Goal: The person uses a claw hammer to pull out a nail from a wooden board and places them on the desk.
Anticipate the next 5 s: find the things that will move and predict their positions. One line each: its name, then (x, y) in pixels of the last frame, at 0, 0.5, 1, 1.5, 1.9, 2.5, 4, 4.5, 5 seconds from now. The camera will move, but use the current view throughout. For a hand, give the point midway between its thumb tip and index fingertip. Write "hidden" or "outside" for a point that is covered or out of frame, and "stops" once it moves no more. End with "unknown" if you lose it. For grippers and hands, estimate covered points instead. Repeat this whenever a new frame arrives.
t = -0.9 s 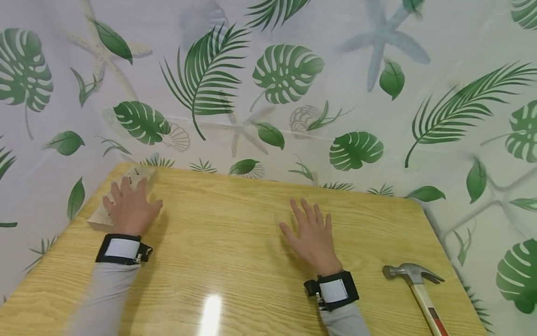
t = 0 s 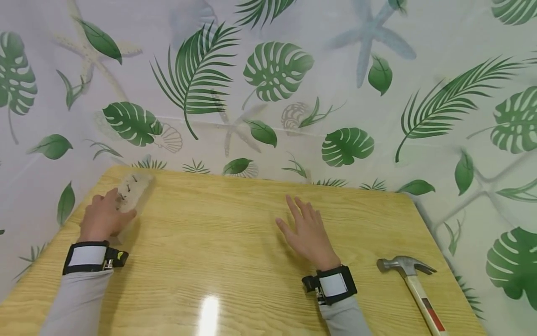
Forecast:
wooden board with holes: (123, 203) (161, 226) (205, 235) (242, 239) (262, 241) (271, 242) (257, 240) stops
claw hammer with wooden handle: (424, 301) (424, 301) (424, 301) (424, 301) (424, 301) (424, 301) (424, 301) (403, 282) (384, 264)
thin dark metal nail: hidden (161, 214) (206, 223) (239, 227) (255, 229) (262, 229) stops
thin dark metal nail: (128, 188) (165, 205) (209, 213) (238, 217) (253, 219) stops
thin dark metal nail: (134, 178) (170, 195) (214, 202) (238, 205) (252, 207) stops
left hand: (147, 198) (180, 214) (213, 216) (242, 215) (258, 220) (264, 223) (249, 210) (251, 207) (278, 210)
right hand: (290, 204) (291, 203) (293, 207) (295, 208) (297, 208) (301, 205) unknown

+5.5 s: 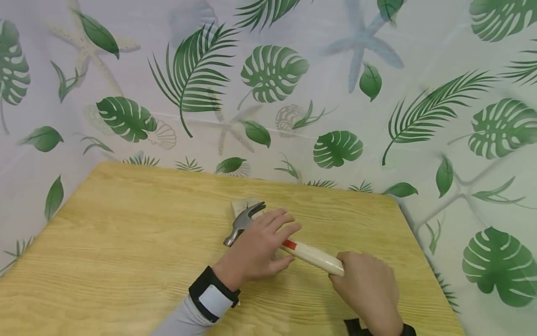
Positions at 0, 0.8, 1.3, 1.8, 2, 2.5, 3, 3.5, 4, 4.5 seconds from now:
wooden board with holes: (252, 224) (252, 224) (252, 224) (252, 224) (252, 224) (252, 224) (247, 233) (246, 234) (245, 233) (250, 234)
claw hammer with wooden handle: (289, 246) (269, 238) (260, 213) (282, 229) (291, 232) (305, 234) (282, 211) (265, 189) (258, 184) (274, 196)
left hand: (302, 235) (268, 232) (265, 219) (286, 233) (295, 229) (250, 209) (249, 214) stops
right hand: (339, 265) (312, 214) (306, 185) (310, 198) (326, 201) (330, 201) (287, 168) (260, 145) (252, 139) (280, 153)

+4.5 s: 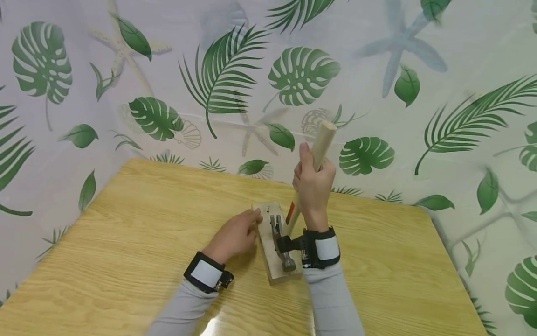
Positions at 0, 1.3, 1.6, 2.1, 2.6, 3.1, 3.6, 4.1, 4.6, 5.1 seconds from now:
claw hammer with wooden handle: (298, 203) (336, 241) (340, 240) (333, 244) (334, 241) (333, 242) (334, 241) (321, 237) (307, 229) (287, 194)
thin dark metal nail: hidden hidden hidden (278, 219) (210, 212) (184, 219) (184, 221) stops
left hand: (267, 218) (281, 215) (291, 227) (286, 214) (225, 210) (195, 222) (195, 223) (252, 211) (270, 223) (267, 222)
right hand: (306, 158) (373, 212) (378, 213) (370, 209) (366, 208) (360, 206) (359, 205) (344, 207) (321, 191) (287, 152)

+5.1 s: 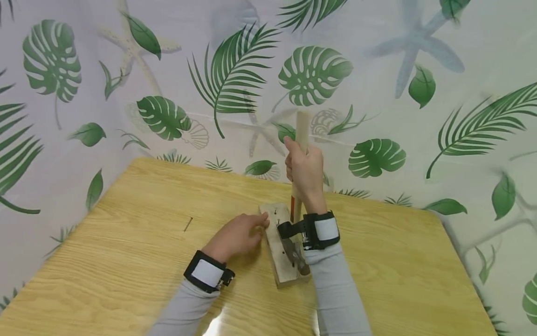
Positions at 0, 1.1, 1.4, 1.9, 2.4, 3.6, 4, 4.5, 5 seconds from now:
claw hammer with wooden handle: (297, 196) (294, 181) (300, 188) (304, 207) (320, 230) (335, 243) stops
thin dark metal nail: hidden hidden hidden hidden hidden (278, 211) (211, 207) (196, 223) (194, 224)
left hand: (274, 224) (272, 220) (273, 222) (274, 223) (275, 223) (285, 212) (226, 209) (202, 224) (211, 219)
right hand: (297, 154) (296, 139) (305, 148) (314, 170) (339, 201) (363, 211) (357, 205) (352, 204) (352, 204)

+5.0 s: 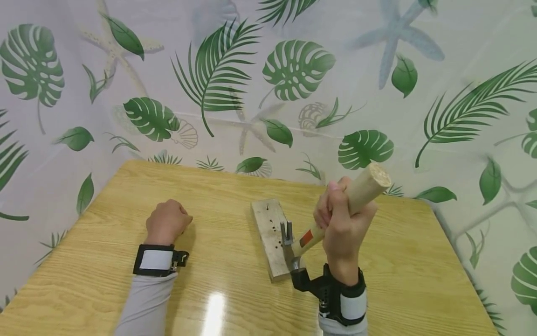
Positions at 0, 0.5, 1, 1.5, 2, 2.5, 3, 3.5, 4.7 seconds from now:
claw hammer with wooden handle: (317, 232) (310, 225) (297, 213) (286, 192) (279, 175) (272, 168) (276, 178) (282, 189) (314, 219)
left hand: (203, 217) (267, 215) (266, 218) (266, 215) (265, 216) (264, 216) (265, 216) (264, 215) (279, 214)
right hand: (334, 194) (326, 195) (307, 178) (285, 149) (275, 137) (266, 130) (278, 135) (288, 152) (336, 187)

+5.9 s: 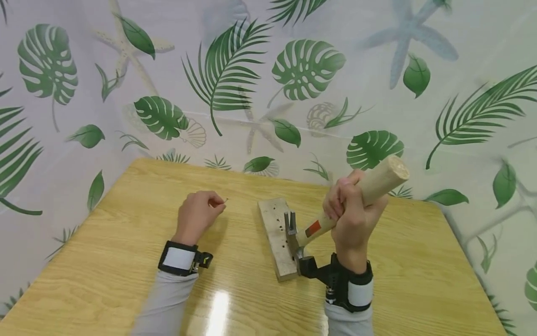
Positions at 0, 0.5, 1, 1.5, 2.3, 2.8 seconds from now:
claw hammer with wooden handle: (325, 223) (323, 223) (325, 222) (354, 232) (375, 247) (356, 241)
thin dark metal nail: (224, 202) (202, 219) (201, 220) hidden hidden hidden
left hand: (238, 203) (212, 220) (212, 222) (221, 215) (234, 213) (241, 216)
right hand: (344, 187) (341, 184) (342, 184) (383, 191) (385, 194) (359, 190)

